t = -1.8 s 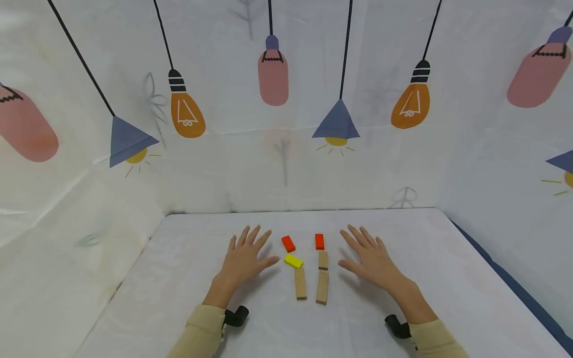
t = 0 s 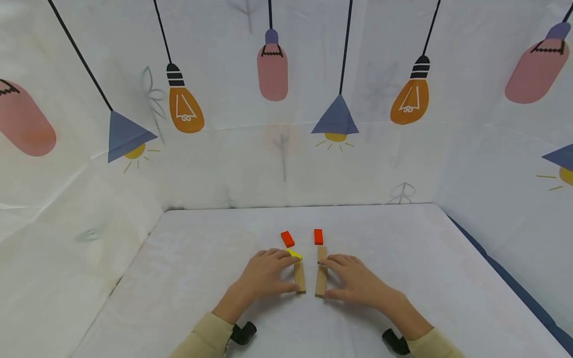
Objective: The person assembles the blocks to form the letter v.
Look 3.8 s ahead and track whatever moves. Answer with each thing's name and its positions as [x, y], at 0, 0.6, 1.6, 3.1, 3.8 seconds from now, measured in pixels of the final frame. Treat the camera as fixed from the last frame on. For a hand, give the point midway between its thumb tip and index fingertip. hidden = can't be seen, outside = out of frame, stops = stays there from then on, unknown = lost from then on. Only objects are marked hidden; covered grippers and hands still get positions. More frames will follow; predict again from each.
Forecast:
left hand: [300, 278] [304, 283] [303, 285] [302, 296] [303, 299]

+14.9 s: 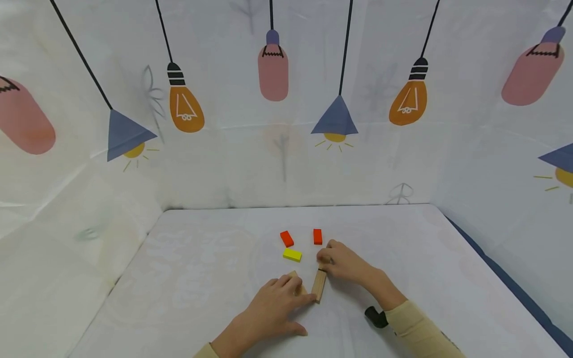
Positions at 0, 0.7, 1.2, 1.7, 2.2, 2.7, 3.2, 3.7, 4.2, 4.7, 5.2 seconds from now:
right hand: [321, 268] [320, 269] [320, 269] [321, 269] [321, 269] [321, 264] [320, 254] [320, 247] [319, 243] stops

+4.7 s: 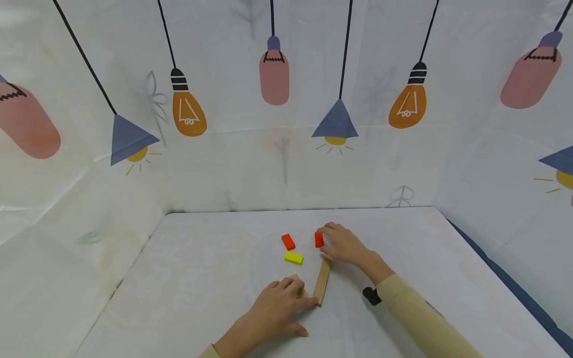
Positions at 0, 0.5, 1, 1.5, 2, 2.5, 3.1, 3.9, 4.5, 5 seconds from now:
small red block: [319, 240] [319, 239] [318, 239] [319, 239] [319, 239] [320, 238] [323, 236] [324, 241] [327, 244] [328, 246]
right hand: [320, 243] [320, 243] [320, 244] [320, 243] [320, 244] [322, 243] [323, 241] [324, 245] [327, 250] [330, 251]

